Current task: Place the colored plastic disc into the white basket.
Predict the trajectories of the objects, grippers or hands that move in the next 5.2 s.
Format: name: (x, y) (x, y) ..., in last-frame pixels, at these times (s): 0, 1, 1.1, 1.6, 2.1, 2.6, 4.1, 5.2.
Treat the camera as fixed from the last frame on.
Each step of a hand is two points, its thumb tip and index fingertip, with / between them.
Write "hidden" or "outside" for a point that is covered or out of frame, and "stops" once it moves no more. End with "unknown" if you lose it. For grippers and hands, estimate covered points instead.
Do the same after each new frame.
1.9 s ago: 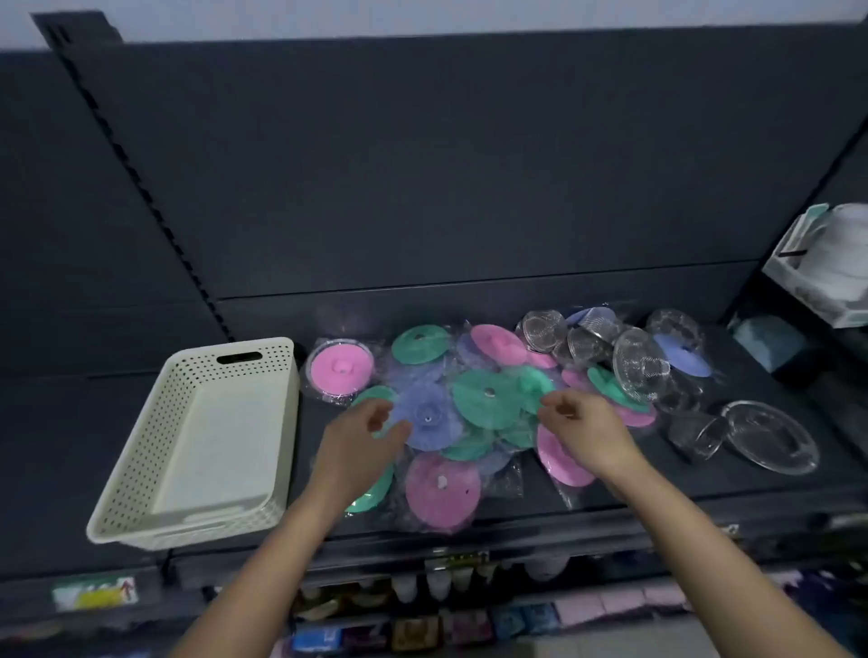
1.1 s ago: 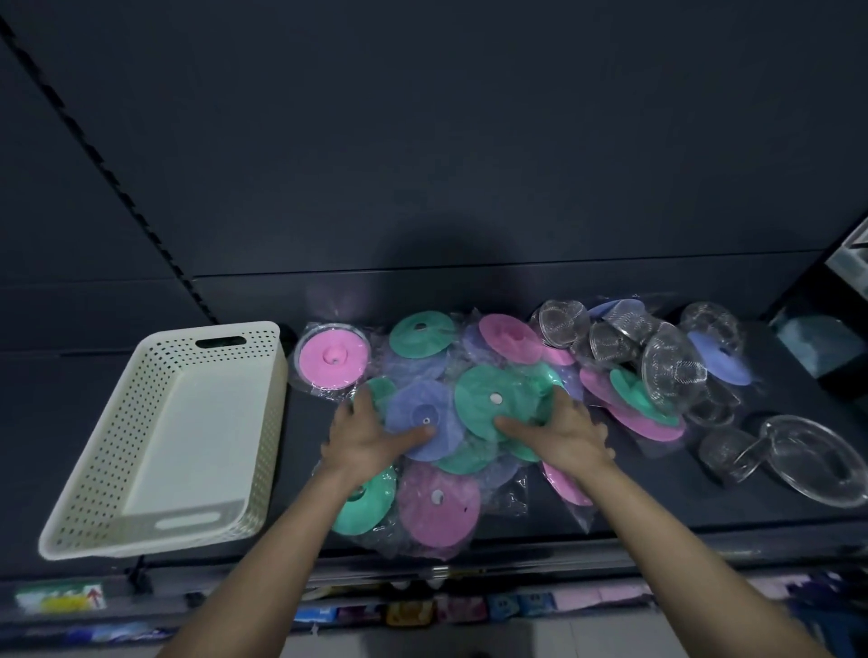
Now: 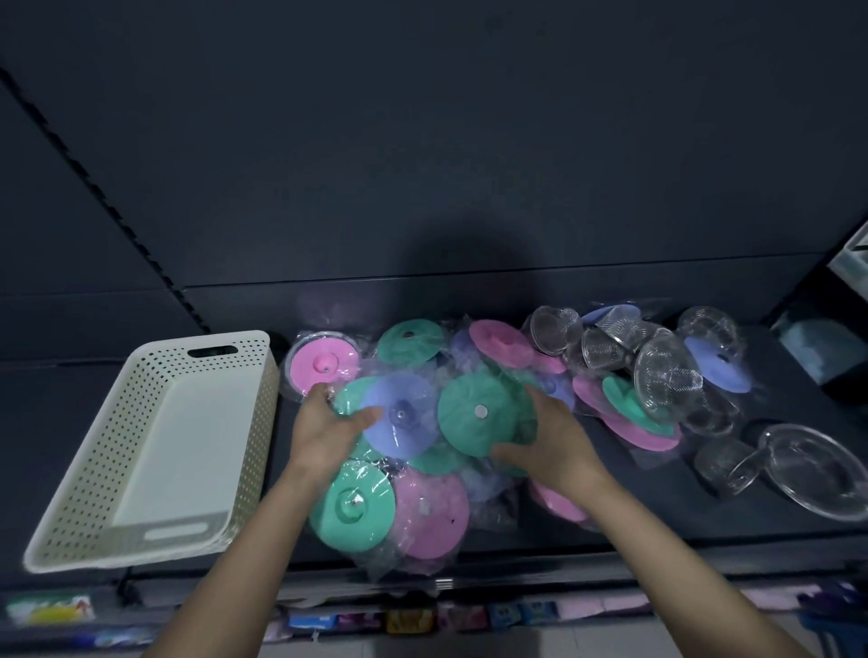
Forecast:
bunch of wrapped blue and green lids: (395, 412) (360, 414) (359, 416) (311, 369) (158, 391) (169, 412) (144, 418) (144, 418)
bunch of wrapped pink and green lids: (484, 414) (491, 436) (486, 441) (431, 386) (254, 385) (231, 421) (219, 425) (219, 425)
bunch of wrapped green and pink lids: (353, 505) (353, 505) (353, 505) (353, 505) (353, 505) (353, 505) (370, 441) (400, 437)
bunch of wrapped pink and green lids: (429, 511) (429, 511) (429, 511) (429, 511) (429, 511) (429, 511) (452, 470) (496, 432)
left hand: (382, 410)/(356, 394) (339, 416)/(322, 410) (339, 418)/(324, 418) (284, 375)/(265, 373) (111, 400)/(92, 404) (139, 429)/(110, 384) (374, 433)/(356, 423) (400, 425)/(383, 437)
right hand: (488, 453)/(502, 395) (494, 426)/(502, 421) (489, 428)/(497, 406) (431, 368)/(438, 383) (246, 362)/(244, 378) (219, 385)/(224, 376) (478, 464)/(497, 466) (523, 436)/(528, 442)

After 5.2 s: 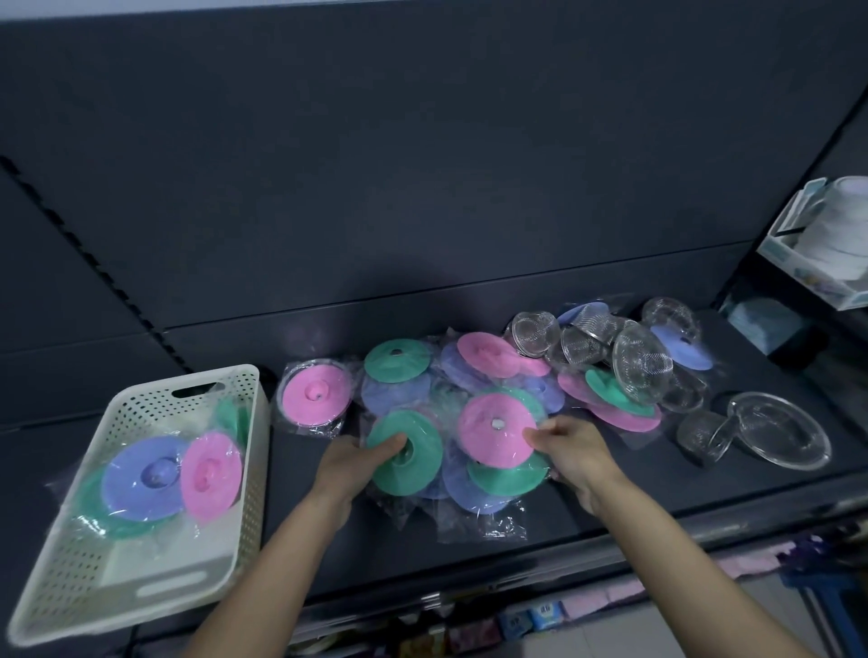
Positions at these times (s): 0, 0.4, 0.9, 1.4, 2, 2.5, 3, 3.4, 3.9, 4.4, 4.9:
bunch of wrapped green and pink lids: (404, 452) (398, 449) (300, 416) (131, 473) (116, 525) (146, 521) (181, 534) (148, 548) stops
bunch of wrapped pink and green lids: (498, 433) (502, 418) (418, 356) (249, 389) (187, 447) (192, 443) (198, 453) stops
bunch of wrapped blue and green lids: (434, 484) (434, 484) (434, 484) (434, 484) (434, 484) (434, 484) (434, 484) (434, 484) (434, 484) (408, 461) (385, 400)
bunch of wrapped blue and pink lids: (475, 488) (475, 488) (475, 488) (475, 488) (475, 488) (475, 488) (475, 488) (475, 488) (478, 484) (494, 435) (503, 351)
left hand: (405, 439)/(389, 453) (406, 433)/(379, 440) (307, 395)/(257, 419) (135, 456)/(79, 470) (117, 511)/(29, 475) (141, 500)/(116, 448) (188, 509)/(155, 471) (307, 478)/(299, 435) (415, 465)/(386, 453) (399, 440)/(385, 422) (372, 371)/(368, 365)
right hand: (522, 434)/(529, 439) (529, 413)/(534, 419) (453, 352)/(457, 359) (293, 381)/(293, 386) (226, 426)/(228, 432) (222, 426)/(226, 372) (225, 436)/(236, 409) (368, 430)/(377, 405) (469, 480)/(493, 454) (495, 438)/(504, 427) (509, 348)/(528, 357)

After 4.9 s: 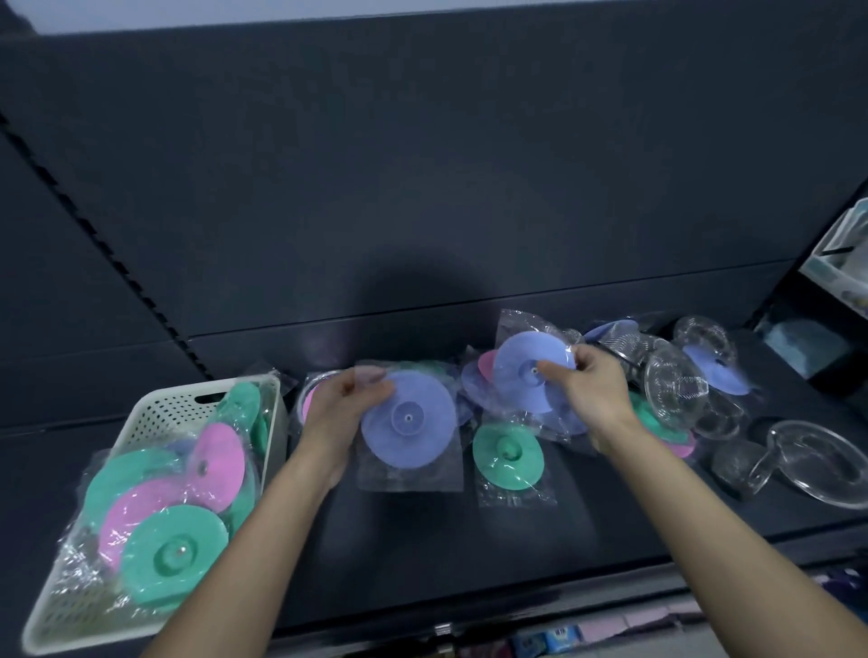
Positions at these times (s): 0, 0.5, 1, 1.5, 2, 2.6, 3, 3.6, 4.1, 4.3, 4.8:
bunch of wrapped blue and green lids: (408, 419) (410, 405) (409, 427) (369, 413) (202, 388) (100, 495) (141, 508) (140, 519) (172, 528) (174, 529) (139, 528)
bunch of wrapped blue and pink lids: (532, 372) (499, 387) (488, 401) (456, 373) (316, 342) (213, 435) (221, 449) (218, 452) (200, 444) (193, 440) (203, 444)
left hand: (396, 389)/(392, 383) (411, 372)/(394, 369) (405, 404)/(393, 390) (355, 386)/(332, 365) (177, 357)/(143, 348) (75, 463)/(36, 441) (123, 461)/(97, 423) (124, 484)/(94, 443) (142, 497)/(130, 466) (143, 496)/(119, 465) (281, 457)/(282, 420)
right hand: (537, 368)/(556, 378) (508, 380)/(512, 379) (490, 394)/(523, 384) (456, 362)/(488, 346) (315, 329)/(346, 310) (212, 421)/(239, 374) (216, 423)/(244, 368) (213, 468)/(231, 411) (202, 465)/(196, 425) (183, 465)/(193, 415) (377, 436)/(380, 428)

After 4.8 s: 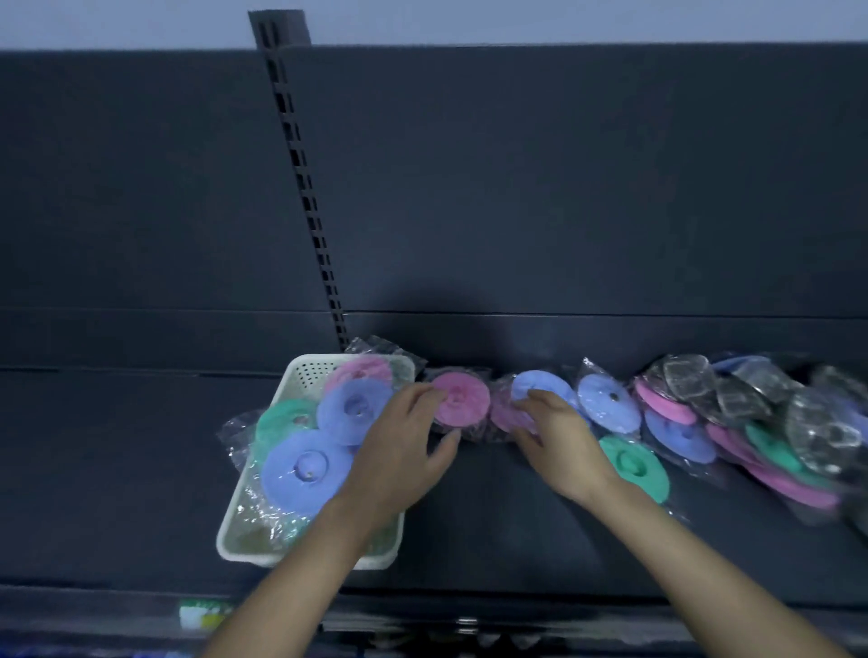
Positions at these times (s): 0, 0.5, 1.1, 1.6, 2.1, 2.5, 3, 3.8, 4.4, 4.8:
bunch of wrapped pink and blue lids: (460, 399) (460, 399) (485, 414) (501, 377) (544, 412) (563, 430) (533, 416) (576, 429) (584, 448) (589, 402)
bunch of wrapped pink, blue and green lids: (616, 427) (616, 427) (609, 409) (644, 415) (652, 423) (640, 416) (661, 426) (670, 430) (652, 444) (668, 413)
wide-rimmed metal mesh strainer: hidden hidden (491, 419) (514, 392) (555, 429) (573, 451) (547, 439) (491, 504) stops
left hand: (453, 428)/(443, 396) (498, 414)/(470, 375) (498, 424)/(453, 380) (509, 387)/(454, 323) (560, 410)/(483, 372) (571, 430)/(559, 425) (512, 386)/(520, 403) (576, 404)/(555, 398) (576, 425)/(553, 409) (566, 377)/(546, 371)
right hand: (519, 427)/(517, 421) (578, 441)/(588, 390) (616, 444)/(602, 403) (658, 430)/(654, 423) (664, 419)/(658, 412) (655, 413)/(652, 407) (677, 422)/(672, 419) (688, 425)/(676, 409) (660, 440)/(660, 438) (697, 410)/(696, 416)

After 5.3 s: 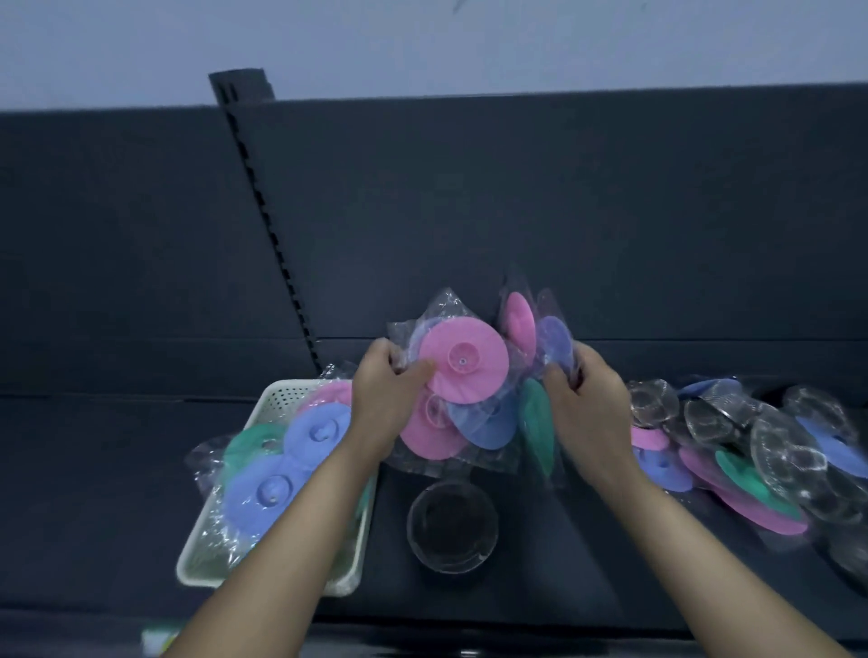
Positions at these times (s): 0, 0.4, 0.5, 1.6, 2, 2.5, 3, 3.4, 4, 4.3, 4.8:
bunch of wrapped pink and blue lids: (458, 380) (333, 390) (303, 402) (276, 472) (262, 471) (236, 468) stops
bunch of wrapped pink, blue and green lids: (537, 366) (416, 358) (387, 359) (305, 424) (317, 426) (330, 424) stops
small metal mesh strainer: (651, 402) (651, 402) (651, 402) (651, 402) (651, 402) (651, 402) (651, 402) (651, 402) (664, 403) (650, 411) (595, 411)
large metal mesh strainer: (789, 459) (789, 459) (789, 459) (789, 459) (789, 459) (789, 459) (789, 459) (789, 459) (765, 445) (740, 464) (687, 442)
left hand: (427, 358)/(400, 368) (292, 375)/(270, 385) (259, 391)/(239, 392) (239, 443)/(240, 438) (239, 426)/(230, 398) (324, 430)/(330, 399) (533, 456)/(527, 420) (679, 474)/(668, 444) (700, 416)/(674, 370) (673, 429)/(658, 386) (611, 424)/(593, 384)
right hand: (556, 360)/(566, 384) (420, 357)/(409, 351) (392, 358)/(379, 345) (248, 459)/(297, 405) (277, 418)/(302, 385) (398, 417)/(399, 393) (590, 468)/(589, 465) (762, 479)/(752, 476) (762, 470)/(772, 419) (747, 488)/(745, 429) (701, 475)/(698, 415)

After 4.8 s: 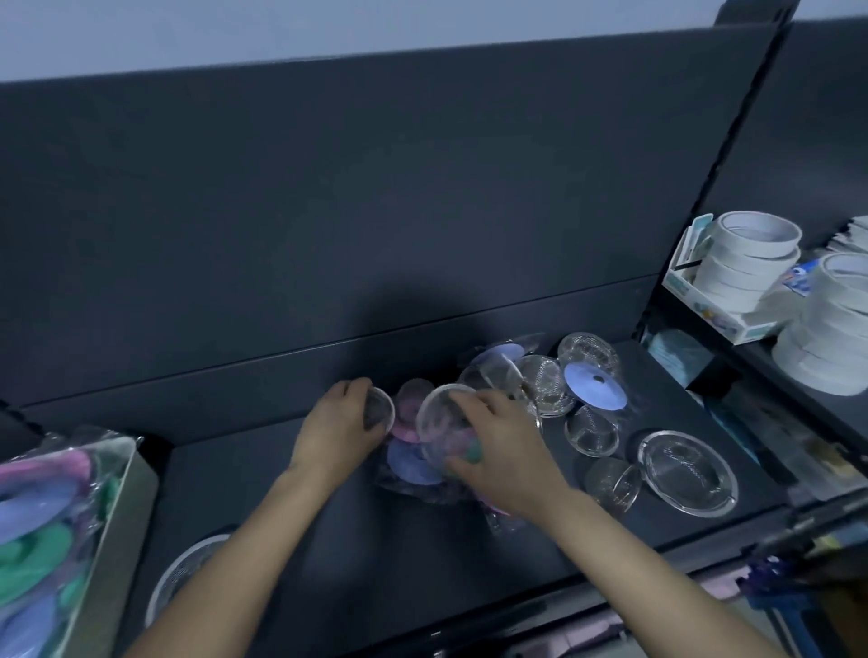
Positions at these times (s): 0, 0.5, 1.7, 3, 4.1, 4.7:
small metal mesh strainer: (377, 410) (317, 476) (296, 470) stops
large metal mesh strainer: (450, 425) (391, 518) stops
pair of wrapped pink and blue lids: (412, 448) (412, 448) (406, 425) (332, 398) outside outside
bunch of wrapped pink and green lids: (503, 457) (503, 457) (494, 428) (431, 408) outside outside
left hand: (382, 423)/(366, 383) (322, 473)/(314, 446) (388, 429)/(390, 422) (319, 417)/(295, 438) outside outside
right hand: (448, 460)/(448, 398) (390, 540)/(384, 485) (491, 441)/(490, 432) (433, 416)/(440, 386) (14, 470)/(21, 428) (13, 471)/(42, 474)

